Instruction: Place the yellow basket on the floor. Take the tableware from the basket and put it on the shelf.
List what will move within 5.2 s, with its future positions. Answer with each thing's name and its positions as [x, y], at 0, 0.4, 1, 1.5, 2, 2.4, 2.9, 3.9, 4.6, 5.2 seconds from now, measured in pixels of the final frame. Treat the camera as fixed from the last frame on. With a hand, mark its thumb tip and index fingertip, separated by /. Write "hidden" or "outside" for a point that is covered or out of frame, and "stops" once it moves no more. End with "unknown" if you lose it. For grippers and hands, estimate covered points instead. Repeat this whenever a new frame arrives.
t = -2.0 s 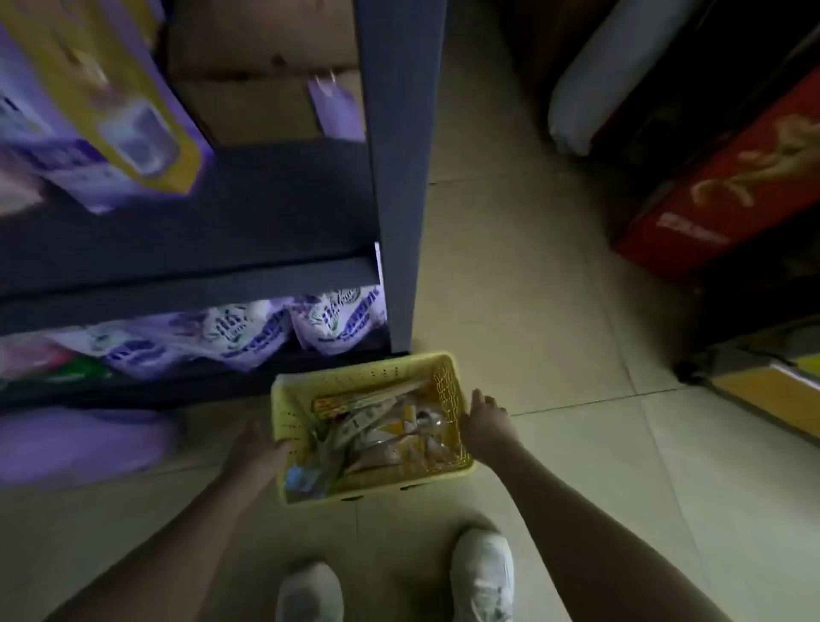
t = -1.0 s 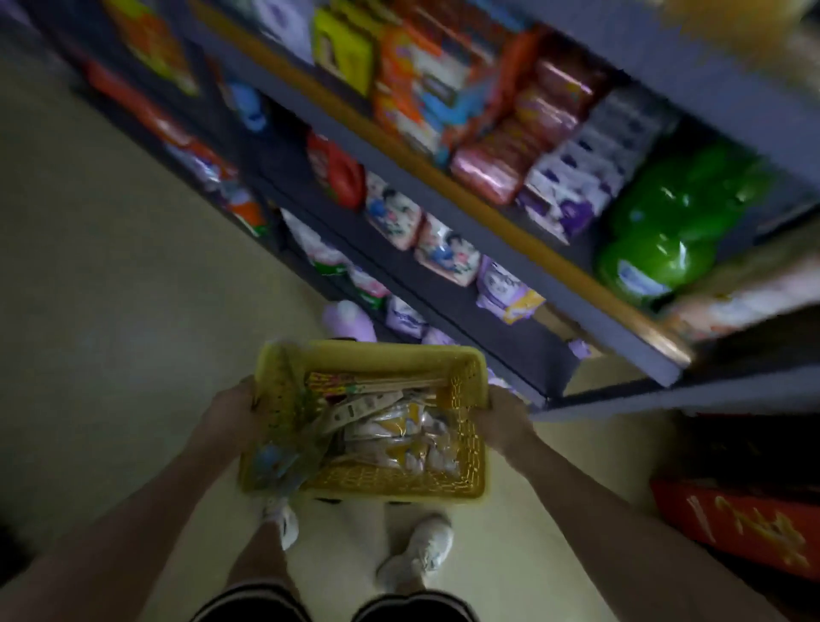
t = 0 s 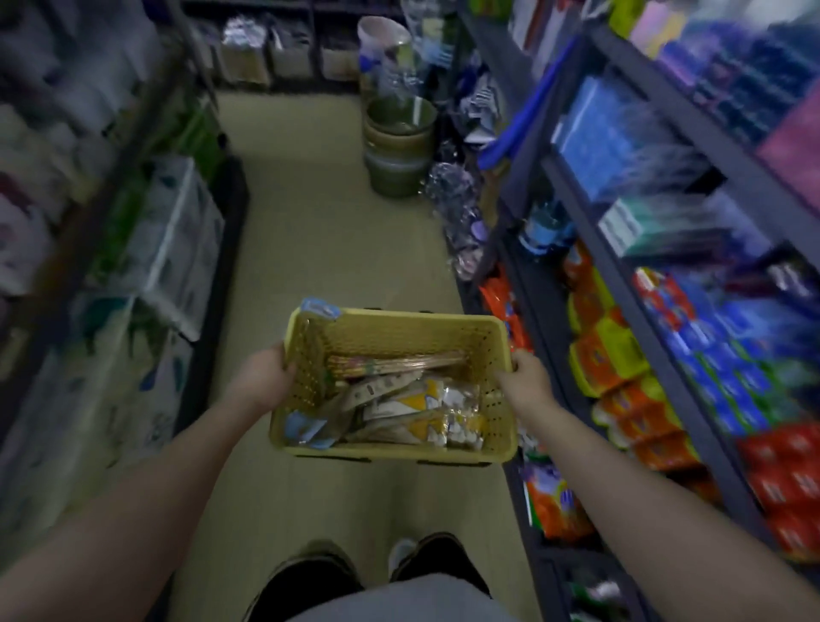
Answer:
yellow plastic basket: [396, 385] [345, 201] [340, 64] [333, 25] [369, 19] [403, 55] [402, 87] [399, 114] stops
bunch of spoon packages with blue tags: [363, 394] [363, 394] [363, 394] [363, 394] [363, 394] [363, 394] [363, 394] [395, 143] [394, 147] [399, 115]
two chopstick packs with green tags: [395, 364] [395, 364] [395, 364] [395, 364] [395, 364] [395, 364] [395, 364] [412, 110] [409, 117] [407, 104]
left hand: [295, 356]/[287, 363] [273, 190]/[274, 200] [290, 55]/[291, 63] [297, 16]/[297, 22] [356, 1]/[354, 4] [400, 38]/[400, 42] [401, 78]/[405, 81] [393, 118]/[400, 122] [394, 125]/[404, 130] [402, 93]/[405, 99]
right hand: [492, 374]/[495, 377] [418, 197]/[422, 192] [390, 70]/[393, 59] [376, 39]/[377, 29] [394, 45]/[394, 50] [414, 84]/[413, 89] [403, 103]/[410, 110] [407, 119]/[409, 122] [406, 122]/[405, 124] [405, 106]/[400, 108]

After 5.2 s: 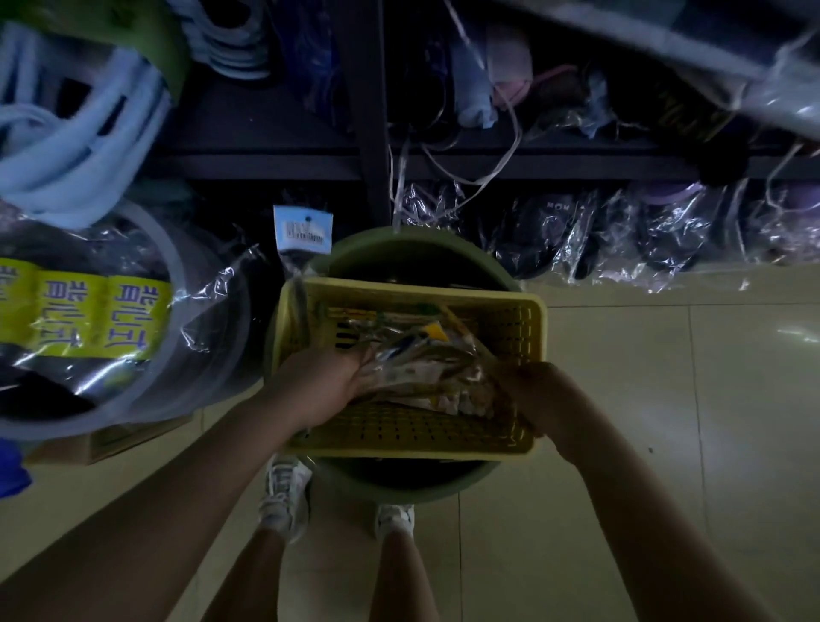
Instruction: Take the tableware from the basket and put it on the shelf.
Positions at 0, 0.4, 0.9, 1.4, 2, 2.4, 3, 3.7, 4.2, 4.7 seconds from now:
bunch of spoon packages with blue tags: [378, 365] [359, 362] hidden hidden hidden hidden hidden hidden hidden hidden
two chopstick packs with green tags: [487, 359] [616, 367] hidden hidden hidden hidden hidden hidden hidden hidden
spoon package with white card: hidden hidden hidden hidden hidden hidden hidden hidden [403, 351] [418, 334]
left hand: [380, 367]/[379, 351] [362, 361]/[351, 373] unknown
right hand: [486, 366]/[481, 385] [569, 386]/[583, 414] unknown

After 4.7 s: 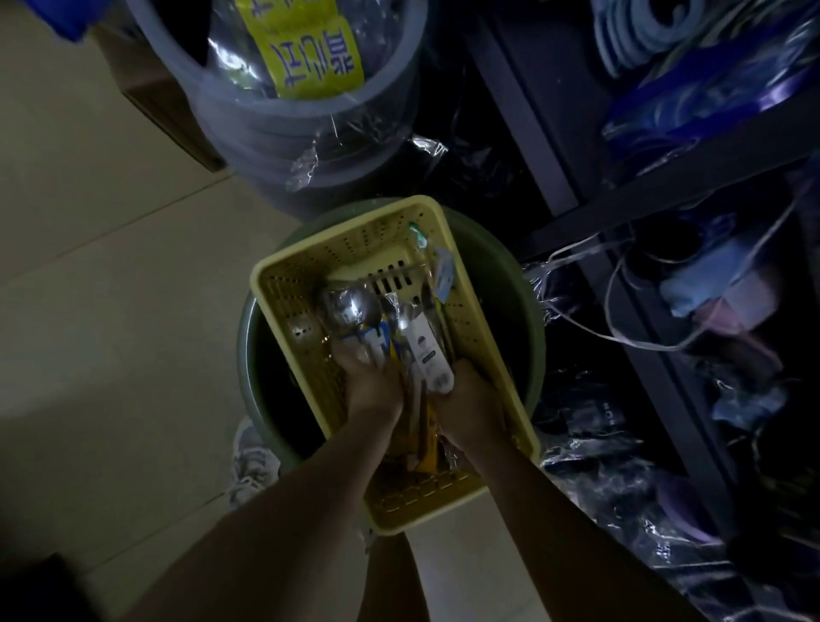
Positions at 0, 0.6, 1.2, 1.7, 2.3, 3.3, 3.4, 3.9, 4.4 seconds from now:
white and yellow carded spoon packages: [365, 336] [381, 362] hidden hidden hidden hidden hidden hidden hidden
spoon package with white card: [428, 349] [429, 350] outside hidden hidden hidden hidden hidden hidden
left hand: [392, 362]/[346, 344] [388, 369]/[393, 366] unknown
right hand: [432, 382]/[439, 383] [421, 399]/[413, 375] outside unknown

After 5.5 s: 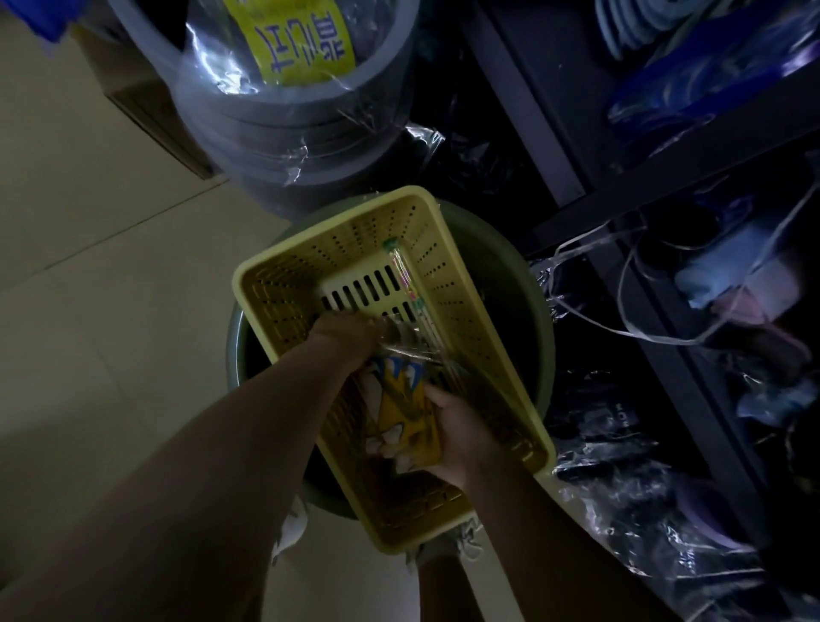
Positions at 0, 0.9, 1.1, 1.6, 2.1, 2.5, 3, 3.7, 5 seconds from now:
chopstick pack with green tag: [418, 308] [418, 308] [418, 308] [418, 308] [418, 308] [418, 308] [418, 308] [418, 308] [461, 411]

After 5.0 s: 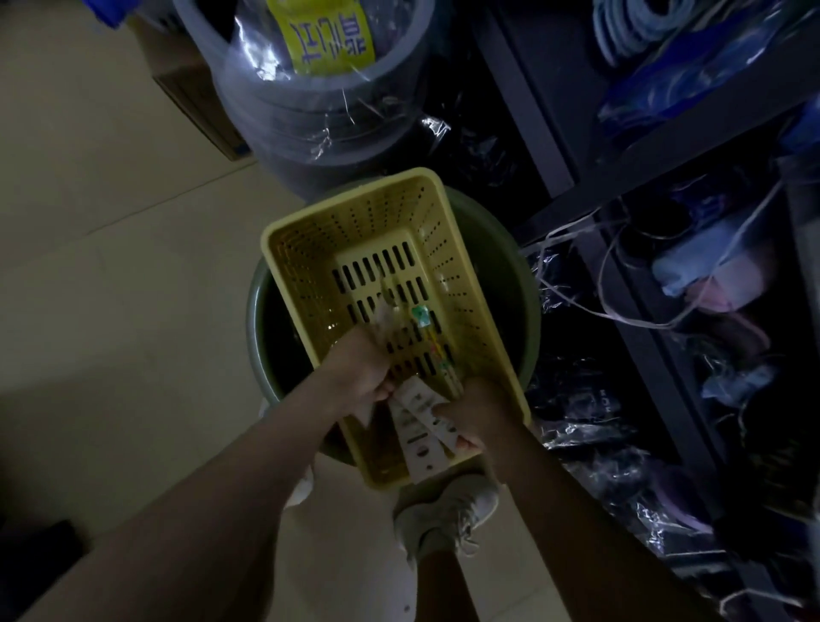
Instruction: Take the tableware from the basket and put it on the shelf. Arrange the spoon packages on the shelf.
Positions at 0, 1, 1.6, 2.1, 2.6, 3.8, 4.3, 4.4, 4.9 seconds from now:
small bunch of carded spoon packages: [400, 391] [487, 391] hidden hidden hidden hidden hidden hidden hidden
right hand: [428, 406]/[440, 412] [436, 392]/[443, 370] unknown

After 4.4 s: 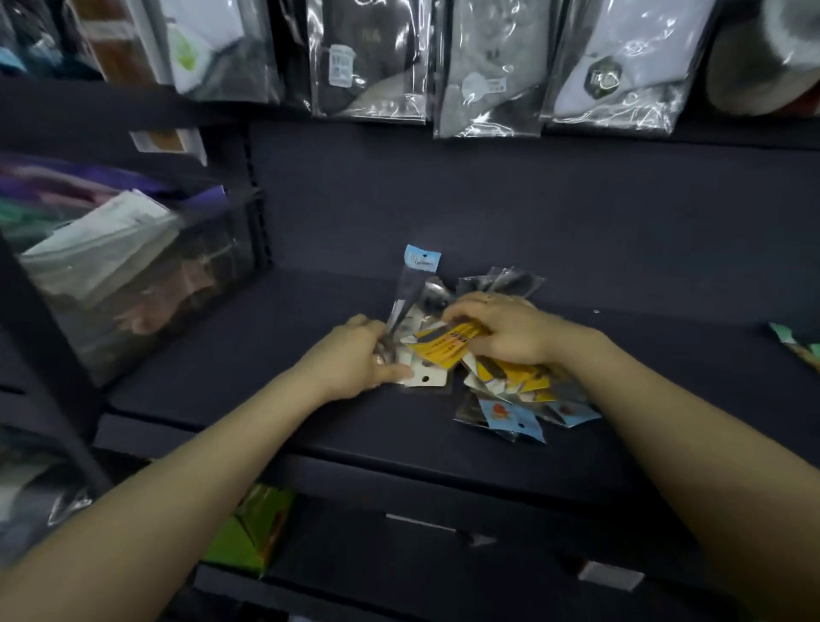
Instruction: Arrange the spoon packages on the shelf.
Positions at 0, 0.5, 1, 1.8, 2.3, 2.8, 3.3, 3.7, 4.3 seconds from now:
bunch of spoon packages with blue tags: [510, 404] [510, 404] [510, 404] [510, 404] [510, 404] [510, 404] [510, 404] [510, 404] [426, 358]
long spoon in clear sleeve with blue tag: [405, 308] [497, 284] [586, 345] [583, 291] [547, 315] [619, 342] [644, 371] stops
bunch of yellow carded spoon packages: [510, 372] [510, 372] [520, 360] [439, 346] [412, 310] [400, 352] stops
spoon package with white label: hidden hidden hidden [505, 363] [505, 363] [516, 381] [485, 238] [410, 343] [385, 374]
left hand: [409, 367]/[393, 336] [465, 331]/[466, 337] [549, 353]/[501, 305] [467, 332]/[464, 288] [412, 330]/[432, 276] [494, 368]/[550, 374] [468, 239]/[484, 240] [422, 318]/[422, 284] [486, 324]/[467, 293]
right hand: [461, 342]/[439, 317] [478, 251]/[468, 246] [546, 339]/[556, 334] [542, 293]/[535, 294] [537, 326]/[541, 325] [607, 348]/[622, 339] [521, 351]/[527, 348] [529, 369]/[525, 362] [468, 344]/[449, 311]

